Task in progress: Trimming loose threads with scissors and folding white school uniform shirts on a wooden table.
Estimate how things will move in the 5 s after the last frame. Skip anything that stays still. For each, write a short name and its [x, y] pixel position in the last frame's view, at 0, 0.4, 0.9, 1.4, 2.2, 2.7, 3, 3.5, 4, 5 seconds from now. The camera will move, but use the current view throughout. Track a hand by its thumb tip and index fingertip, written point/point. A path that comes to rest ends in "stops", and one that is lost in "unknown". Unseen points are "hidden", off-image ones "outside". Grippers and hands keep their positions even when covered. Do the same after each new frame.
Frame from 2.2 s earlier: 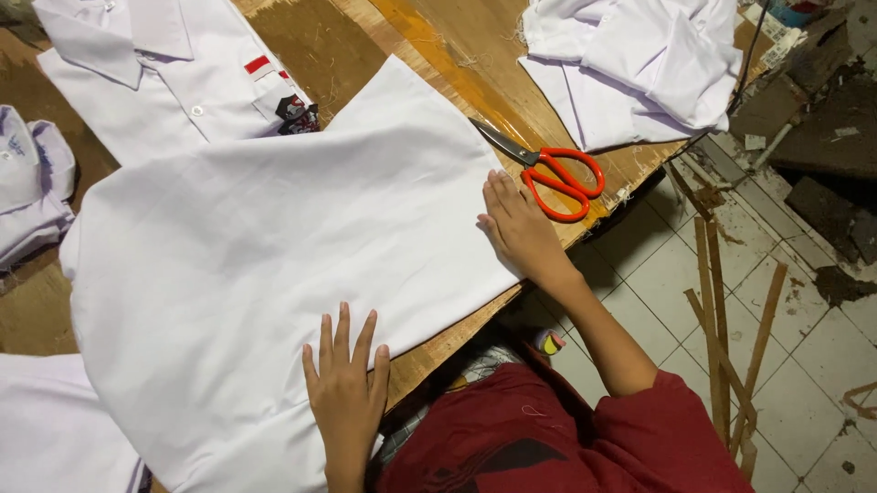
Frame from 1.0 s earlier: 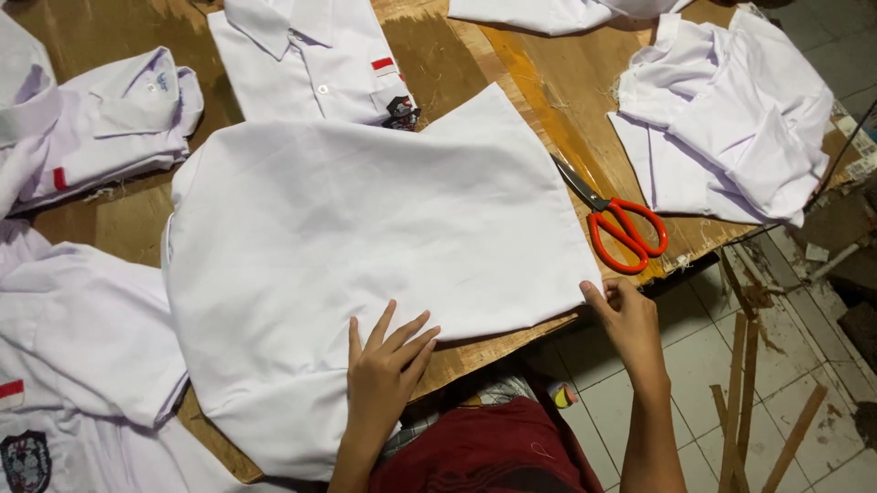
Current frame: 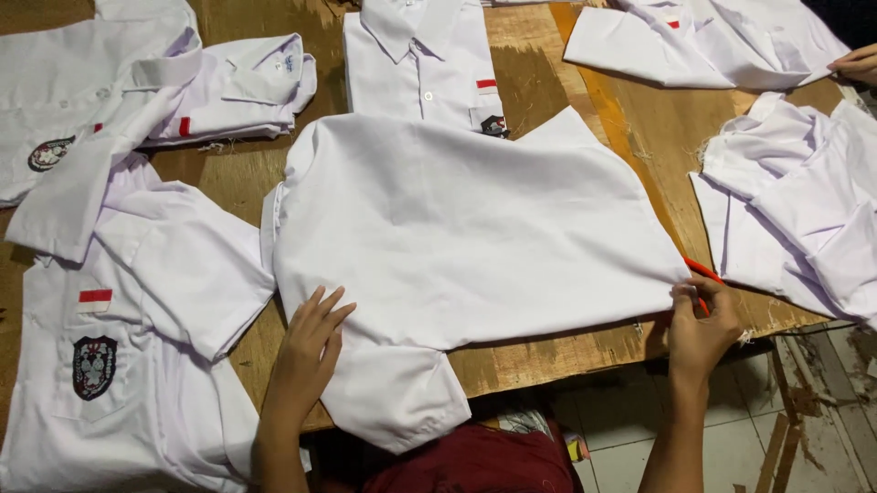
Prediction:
white short-sleeved uniform shirt: [463, 236] [451, 237] [457, 239] [455, 236] [451, 233] [454, 244] [450, 240] [446, 225] [451, 223] [444, 208]
left hand: [338, 328]/[354, 305] [294, 318]/[270, 290] [291, 306]/[282, 290] [287, 305]/[288, 291] [289, 304]/[286, 291] [285, 308]/[286, 291] [283, 308]/[286, 292] [299, 325]/[316, 306] [294, 299]/[297, 302] [264, 246]/[261, 253]
right hand: [680, 289]/[686, 281] [638, 285]/[638, 276] [447, 350]/[430, 322] [510, 309]/[500, 292] [618, 307]/[625, 279] [468, 402]/[427, 376] [462, 391]/[429, 386] [440, 236]/[453, 269] [494, 344]/[479, 308] [628, 236]/[636, 222]

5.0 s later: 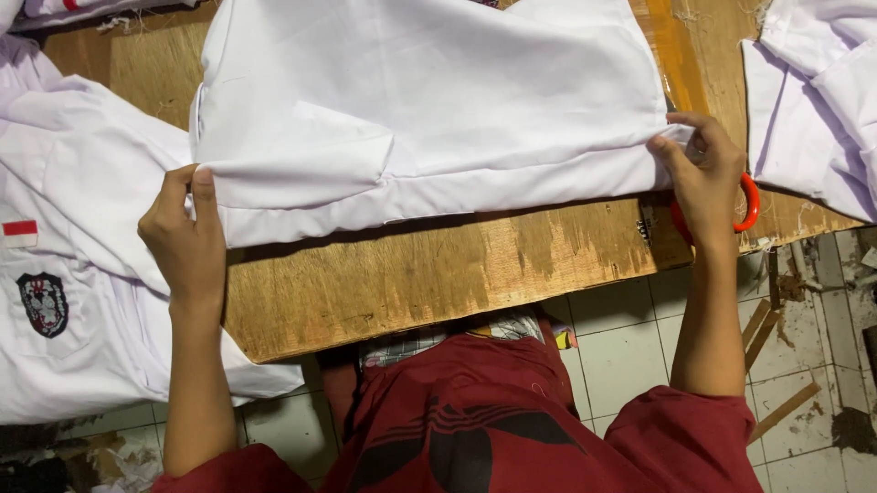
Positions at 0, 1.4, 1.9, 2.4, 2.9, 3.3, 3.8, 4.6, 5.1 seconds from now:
left hand: [203, 171]/[205, 177] [218, 164]/[216, 173] [226, 175]/[215, 190] [223, 177]/[207, 180] [239, 181]/[222, 183] [389, 214]/[395, 163] [289, 114]/[276, 135] [287, 130]/[248, 84] [286, 127]/[273, 129]
right hand: [652, 138]/[664, 119] [527, 132]/[553, 139] [529, 120]/[555, 127] [532, 117]/[557, 129] [533, 120]/[547, 114] [433, 225]/[415, 173] [391, 127]/[414, 146] [392, 141]/[408, 124] [405, 135]/[421, 125]

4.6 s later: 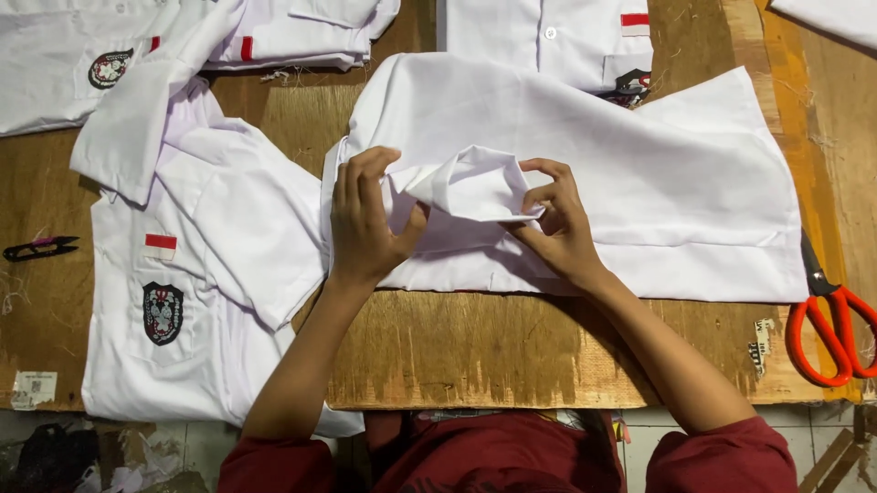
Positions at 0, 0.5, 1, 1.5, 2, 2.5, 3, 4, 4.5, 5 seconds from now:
white short-sleeved uniform shirt: [555, 192] [553, 191] [551, 192] [529, 197] [540, 187] [542, 194] [541, 196] [582, 232] [594, 229] [588, 234]
left hand: [421, 201]/[398, 157] [419, 197]/[402, 194] [445, 226]/[435, 214] [333, 165]/[343, 161] [333, 161]/[317, 155] [322, 154]/[313, 154] [321, 152]/[313, 154] [359, 181]/[347, 201] [424, 195]/[434, 173] [397, 176]/[408, 193]
right hand: [507, 220]/[527, 207] [516, 212]/[533, 206] [485, 247]/[488, 209] [473, 177]/[473, 129] [648, 207]/[655, 199] [787, 250]/[811, 265] [764, 256]/[796, 274] [824, 310]/[875, 308] [603, 217]/[615, 201] [530, 222]/[541, 190]

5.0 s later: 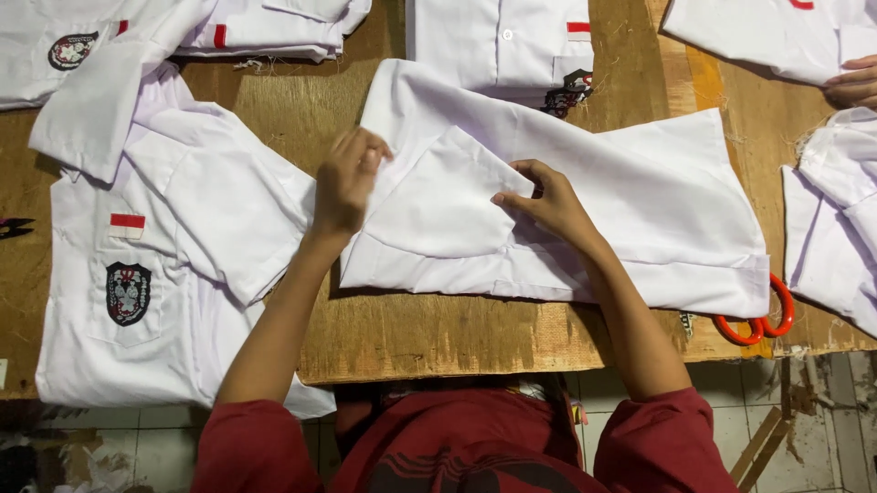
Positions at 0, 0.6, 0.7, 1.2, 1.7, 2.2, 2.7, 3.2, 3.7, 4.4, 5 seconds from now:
left hand: [372, 147]/[382, 165] [401, 172]/[398, 162] [401, 165]/[395, 161] [284, 146]/[295, 94] [415, 206]/[415, 148] [392, 206]/[414, 217] [386, 223]/[412, 227] [393, 229]/[416, 229] [453, 229]/[449, 186] [351, 260]/[352, 273] [345, 251]/[354, 262]
right hand: [494, 199]/[504, 170] [478, 214]/[484, 183] [479, 215]/[485, 185] [481, 208]/[480, 182] [478, 244]/[479, 182] [481, 242]/[469, 231] [502, 255]/[448, 245] [523, 254]/[459, 247] [450, 250]/[445, 204] [574, 274]/[561, 257] [711, 286]/[682, 316]

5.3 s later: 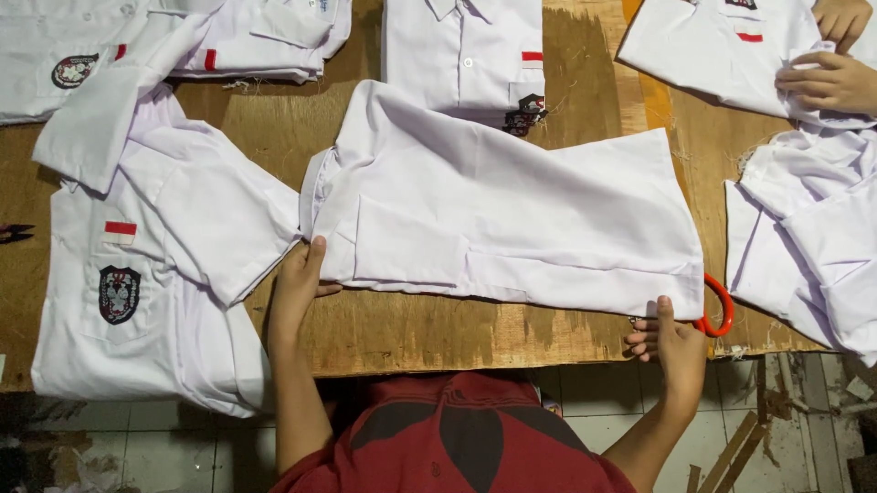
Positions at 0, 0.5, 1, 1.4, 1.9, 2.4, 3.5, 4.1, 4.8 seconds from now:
white short-sleeved uniform shirt: [500, 216] [499, 216] [497, 219] [494, 229] [485, 239] [480, 242] [479, 238] [476, 236] [490, 238]
left hand: [319, 243]/[330, 255] [314, 237]/[320, 235] [311, 251]/[311, 271] [306, 271]/[301, 270] [304, 282]/[277, 271] [295, 294]/[279, 290] [390, 262]/[369, 258] [334, 117]/[315, 149] [340, 123]/[330, 136]
right hand: [663, 299]/[639, 328] [657, 309]/[658, 310] [674, 306]/[703, 295] [668, 321]/[700, 311] [688, 314]/[703, 314] [686, 299]/[702, 294] [599, 271]/[620, 288] [576, 163]/[580, 151] [584, 150]/[601, 151]

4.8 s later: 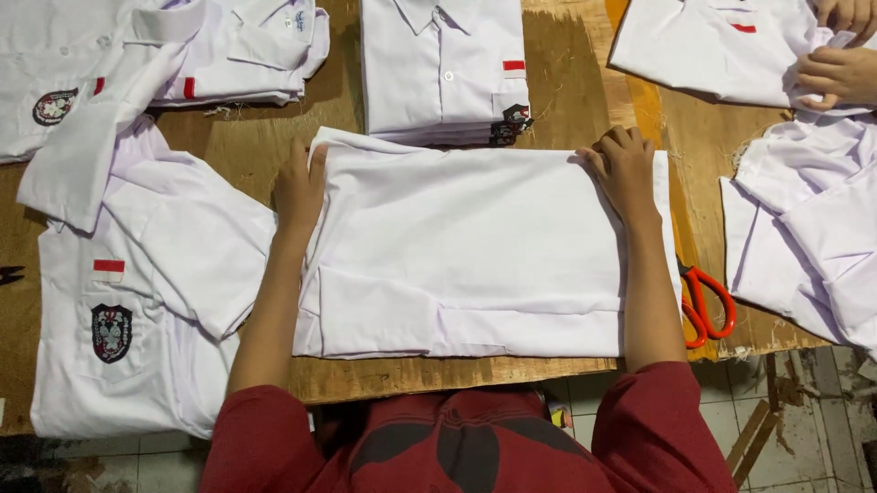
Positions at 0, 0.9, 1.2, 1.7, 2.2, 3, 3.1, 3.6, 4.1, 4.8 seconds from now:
white short-sleeved uniform shirt: [482, 249] [478, 267] [478, 273] [478, 277] [467, 276] [475, 274] [472, 272] [465, 270] [473, 270] [467, 275]
left hand: [322, 143]/[313, 156] [296, 234]/[314, 202] [290, 243]/[312, 225] [324, 260]/[341, 238] [502, 272]/[527, 243] [491, 252]/[508, 240] [495, 253]/[500, 243] [504, 255]/[500, 245] [499, 257]/[504, 216] [498, 256]/[504, 215]
right hand: [574, 154]/[591, 153] [639, 224]/[621, 210] [654, 237]/[636, 218] [638, 246]/[624, 226] [585, 203]/[587, 202] [685, 222]/[692, 210] [697, 231]/[707, 231] [645, 242]/[648, 236] [560, 235]/[566, 206] [595, 219]/[608, 195]

